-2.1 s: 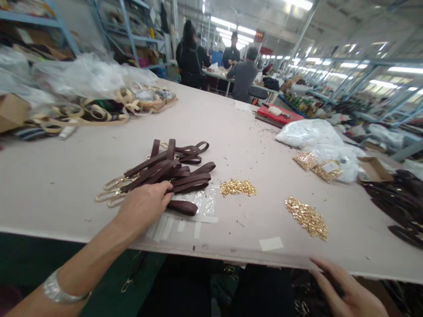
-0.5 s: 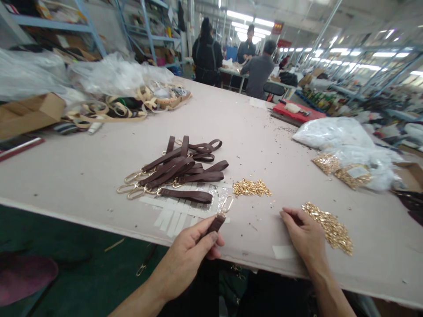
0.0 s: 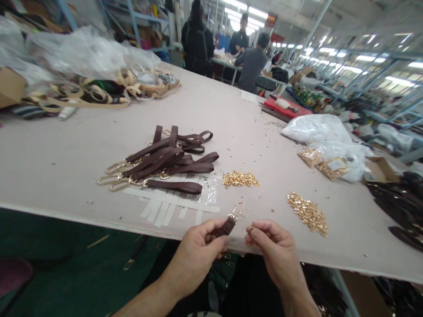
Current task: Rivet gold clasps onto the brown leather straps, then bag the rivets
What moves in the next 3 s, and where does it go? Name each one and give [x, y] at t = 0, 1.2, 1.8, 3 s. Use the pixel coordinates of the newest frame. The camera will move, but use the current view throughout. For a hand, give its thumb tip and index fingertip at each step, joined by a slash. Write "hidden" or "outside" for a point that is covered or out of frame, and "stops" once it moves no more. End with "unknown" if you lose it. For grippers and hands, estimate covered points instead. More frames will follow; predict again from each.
brown leather strap with gold clasp: [226, 228] [239, 230] [237, 228] [231, 221]
left hand: [232, 239]/[236, 223] [239, 233]/[242, 224] [247, 243]/[245, 231] [234, 226]/[230, 225]
right hand: [253, 230]/[252, 226] [278, 220]/[272, 214] [278, 210]/[277, 215] [294, 196]/[289, 192]

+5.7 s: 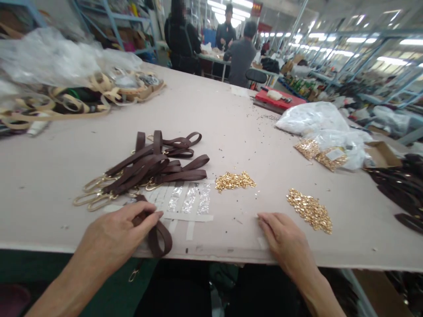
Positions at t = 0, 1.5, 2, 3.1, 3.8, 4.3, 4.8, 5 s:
brown leather strap with gold clasp: hidden [211, 261] [226, 261] [214, 238] [214, 252] hidden hidden hidden
right hand: [266, 225]/[262, 220] [228, 258]/[227, 258] [230, 259]/[240, 261] [262, 223]/[266, 217] [231, 250]/[236, 244] unknown

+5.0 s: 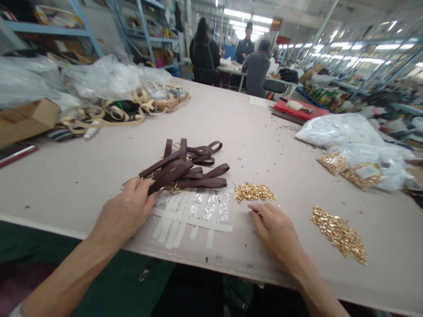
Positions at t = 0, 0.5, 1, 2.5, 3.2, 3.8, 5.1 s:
brown leather strap with gold clasp: [165, 174] [121, 210] [196, 244] [227, 270] [230, 247] [230, 249] [290, 285]
left hand: [153, 192]/[152, 183] [168, 215]/[170, 206] [195, 251]/[194, 237] [234, 279]/[245, 259] [233, 253]/[234, 239] [239, 263]/[240, 248] [235, 261]/[237, 248]
right hand: [254, 214]/[249, 210] [244, 205]/[243, 210] [253, 211]/[250, 214] [241, 280]/[241, 281] [318, 221]/[314, 216] [301, 217]/[299, 214] [285, 285]/[296, 264]

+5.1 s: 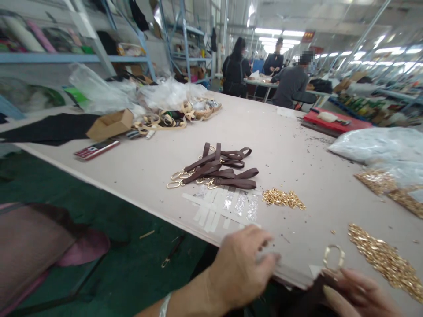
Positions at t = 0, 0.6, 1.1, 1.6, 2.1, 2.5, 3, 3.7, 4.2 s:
brown leather strap with gold clasp: [200, 173] [201, 170] [186, 212] [205, 217] [221, 224] [234, 236] [243, 238] [262, 248] [264, 254]
left hand: [268, 248]/[268, 239] [195, 178]/[190, 176] [194, 191]/[195, 190] [217, 211]/[217, 202] [222, 223]/[226, 213] [241, 242]/[241, 237] [249, 245]/[250, 238] [273, 255]/[279, 243] [272, 262]/[279, 245]
right hand: [316, 284]/[328, 269] [334, 275]/[327, 259] [268, 201]/[266, 203] [272, 206]/[268, 209] [290, 223]/[281, 216] [291, 226]/[285, 224] [296, 238]/[290, 225] [271, 254]/[268, 251] [271, 261]/[272, 263]

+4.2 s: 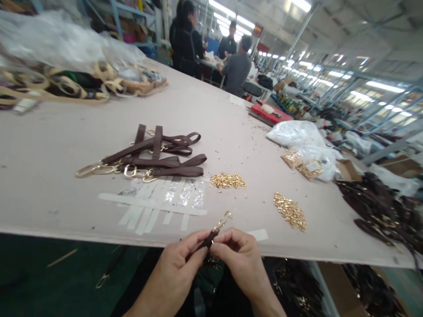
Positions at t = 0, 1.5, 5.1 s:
brown leather strap with gold clasp: [207, 242] [210, 227] hidden
left hand: [214, 247]/[221, 229] [218, 233]/[216, 228] unknown
right hand: [213, 246]/[215, 247] [224, 231]/[224, 227] [225, 196]/[221, 199]

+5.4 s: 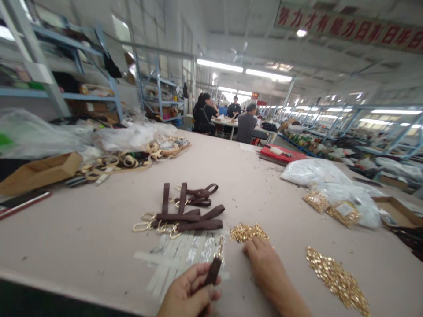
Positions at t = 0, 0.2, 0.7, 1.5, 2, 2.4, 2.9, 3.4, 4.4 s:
brown leather strap with gold clasp: [212, 273] [216, 275] [225, 279] [246, 303] [244, 292] [244, 289] [243, 288] [240, 293] outside
left hand: [222, 284]/[218, 268] [228, 284]/[224, 265] [234, 290]/[236, 269] [244, 313]/[249, 293] [240, 293]/[242, 293] [250, 303]/[246, 290] [252, 305]/[250, 300] [250, 305]/[251, 295] outside
right hand: [253, 249]/[248, 254] [255, 257]/[250, 260] [243, 281]/[242, 280] [247, 305]/[256, 301] [318, 259]/[312, 253] [312, 256]/[306, 258] [318, 256]/[307, 251] [266, 293]/[269, 289] outside/[283, 300]

